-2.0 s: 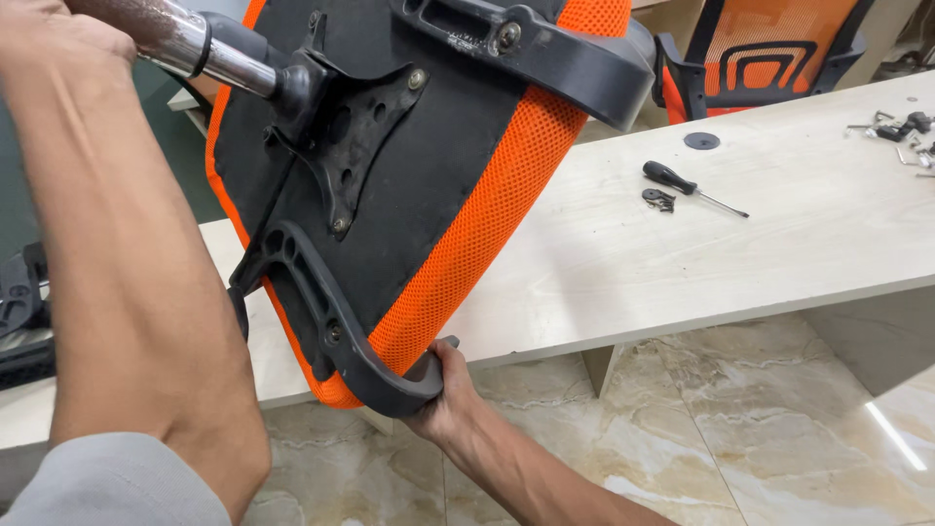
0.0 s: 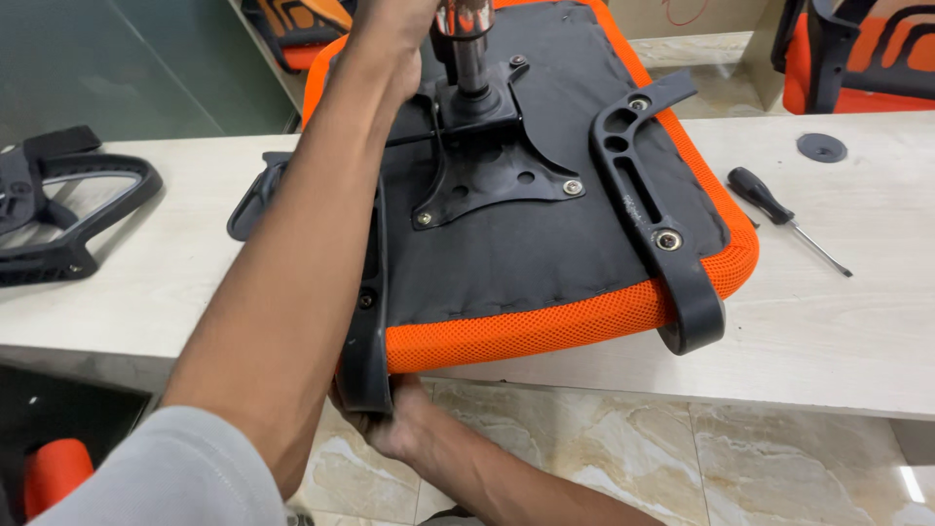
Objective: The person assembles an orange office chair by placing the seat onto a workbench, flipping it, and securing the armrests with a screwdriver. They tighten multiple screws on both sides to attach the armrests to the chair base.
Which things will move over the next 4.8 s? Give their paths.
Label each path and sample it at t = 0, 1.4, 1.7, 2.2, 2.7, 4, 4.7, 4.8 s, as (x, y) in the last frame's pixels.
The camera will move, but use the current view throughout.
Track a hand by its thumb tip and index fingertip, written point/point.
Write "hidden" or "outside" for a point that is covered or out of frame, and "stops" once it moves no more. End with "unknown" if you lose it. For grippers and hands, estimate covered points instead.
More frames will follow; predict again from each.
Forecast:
orange office chair seat with armrests: (504, 183) (490, 122) (491, 128) (496, 119) (497, 122) (497, 142) (479, 129) (479, 129)
left hand: outside (368, 315)/(330, 283) (362, 314)/(327, 283) (359, 319)/(302, 280) (356, 320)/(278, 298) (360, 338)/(307, 306) (867, 442)/(843, 425) outside
right hand: (377, 340)/(341, 358) (727, 265)/(667, 275) (730, 290)/(666, 296) (738, 279)/(677, 288) (653, 317)/(730, 277) (636, 353)/(704, 312) (816, 431)/(799, 401) (918, 436)/(895, 411)

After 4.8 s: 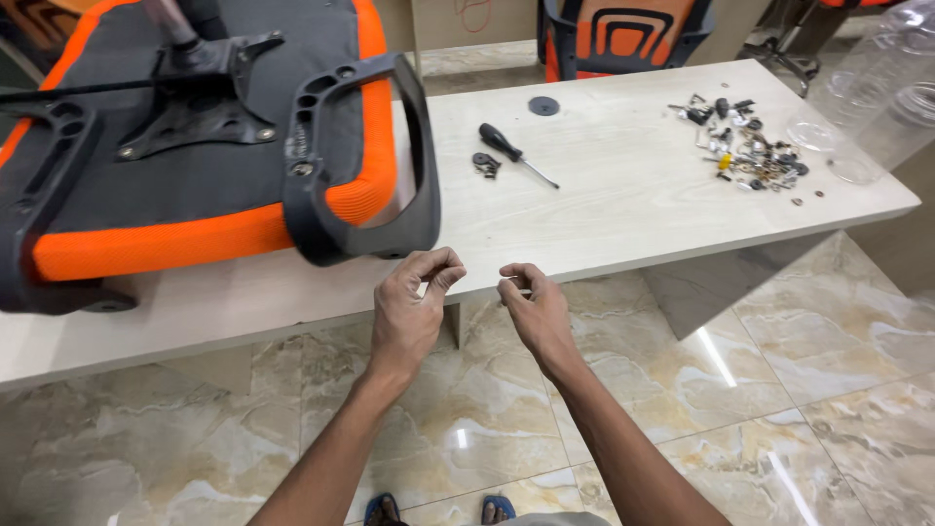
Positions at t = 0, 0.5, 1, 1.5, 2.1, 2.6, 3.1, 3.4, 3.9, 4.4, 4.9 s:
black-handled screwdriver: (517, 156) (517, 156) (529, 156) (530, 153) (425, 50) (319, 30) (281, 49) (289, 50) (255, 18) outside (249, 6)
left hand: (463, 268)/(457, 260) (547, 203)/(541, 204) (505, 208)/(511, 221) (492, 203)/(501, 214) (376, 151)/(383, 165) (276, 173)/(273, 161) (296, 134)/(301, 123) (277, 136)/(284, 110) (240, 122)/(249, 99) (234, 87)/(246, 85) (202, 70)/(223, 58)
right hand: (503, 283)/(503, 275) (583, 215)/(581, 216) (546, 171)/(551, 158) (533, 162)/(528, 167) (425, 74)/(422, 79) (309, 59)/(306, 61) (278, 78)/(270, 86) (273, 80)/(266, 88) (230, 52)/(219, 45) outside outside

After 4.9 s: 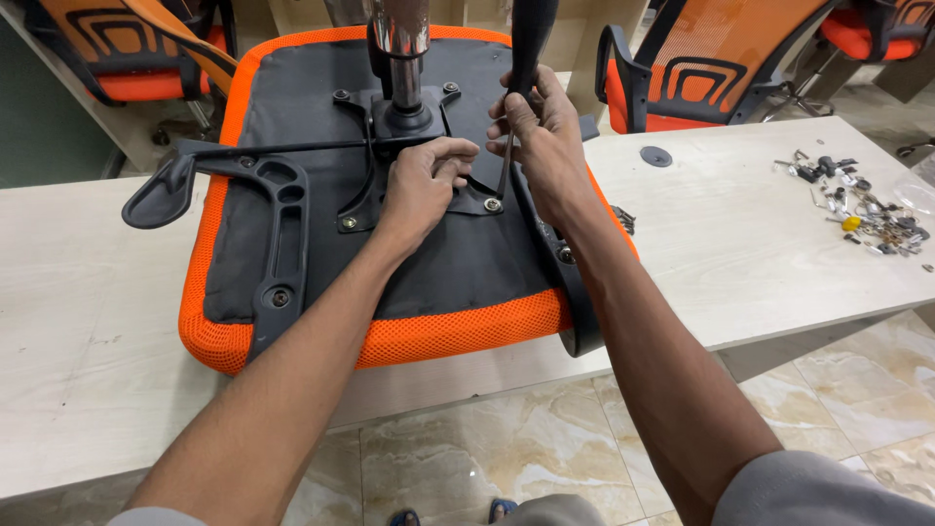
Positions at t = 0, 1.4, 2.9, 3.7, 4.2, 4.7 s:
black-handled screwdriver: (520, 95) (517, 83) (514, 67) (506, 93) (494, 89) (499, 92)
left hand: (456, 160)/(476, 147) (500, 170)/(509, 168) (499, 173)/(506, 173) (502, 183)/(504, 187) (505, 179)/(500, 179) (508, 179)/(503, 175)
right hand: (506, 90)/(503, 79) (490, 70)/(499, 44) outside outside (485, 11)/(499, 2) (498, 56)/(483, 46)

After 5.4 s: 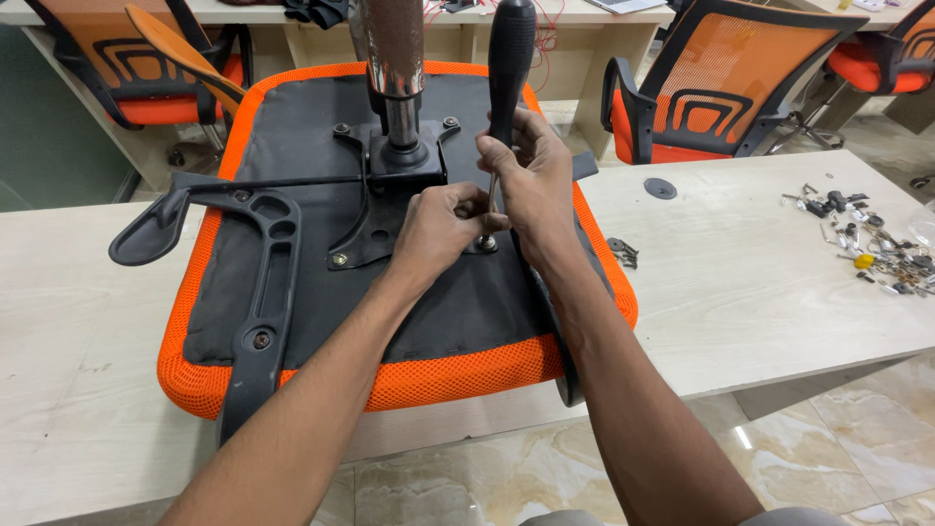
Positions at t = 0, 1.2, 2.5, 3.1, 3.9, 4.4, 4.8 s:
black-handled screwdriver: (500, 134) (497, 137) (493, 147) (485, 144) (495, 145) (480, 144) (487, 142)
left hand: (501, 221)/(489, 213) (492, 203)/(498, 193) (488, 215)/(491, 205) (487, 221)/(489, 211) (480, 217)/(486, 207) (477, 210)/(486, 201) (484, 215)/(488, 205)
right hand: (483, 139)/(490, 117) (479, 168)/(483, 162) (486, 179)/(486, 170) (488, 176)/(485, 175) (478, 176)/(483, 173) (472, 175)/(477, 178) (482, 172)/(473, 176)

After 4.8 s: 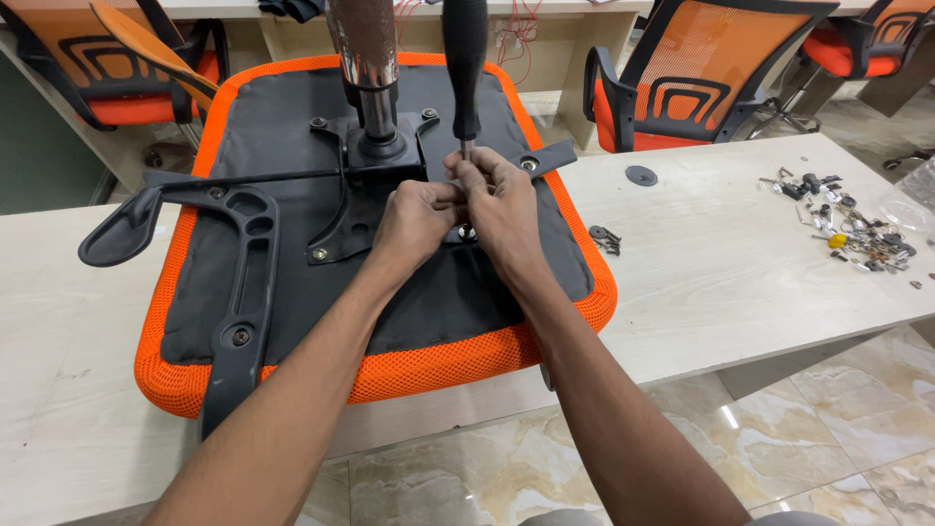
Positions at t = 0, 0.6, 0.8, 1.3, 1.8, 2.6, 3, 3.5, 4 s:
right hand: (462, 164)/(453, 168) (458, 166)/(464, 164) (461, 171)/(473, 168) (462, 163)/(472, 164) (462, 169)/(471, 165) (457, 164)/(464, 160) (464, 166)/(452, 171) (465, 168)/(478, 173) (456, 172)/(467, 166)

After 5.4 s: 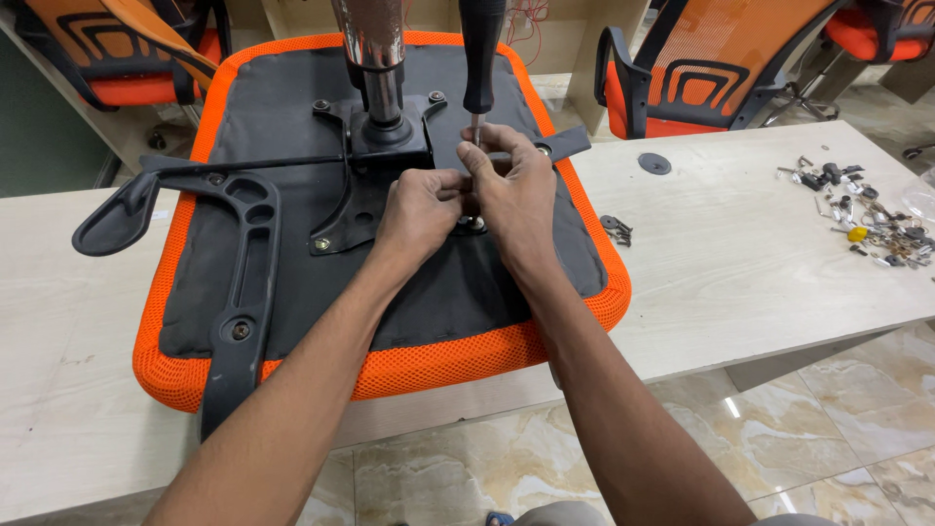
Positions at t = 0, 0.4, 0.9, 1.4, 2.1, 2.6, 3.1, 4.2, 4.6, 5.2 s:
black-handled screwdriver: (478, 110) (479, 113) (481, 115) (489, 113) (484, 112) (493, 111) (482, 102) (473, 102) (479, 98) (496, 99)
left hand: (466, 195)/(480, 181) (476, 197)/(487, 188) (479, 197)/(489, 185) (475, 193)/(485, 185) (486, 195)/(493, 187) (486, 199)/(490, 188) (482, 194)/(480, 193) stops
right hand: (465, 149)/(471, 137) (473, 149)/(468, 146) (468, 146)/(465, 145) (472, 141)/(469, 145) (483, 108)/(472, 95) (476, 108)/(500, 94) (475, 97)/(485, 86) (485, 86)/(466, 84) (488, 91)/(469, 87) (482, 98)/(481, 78)

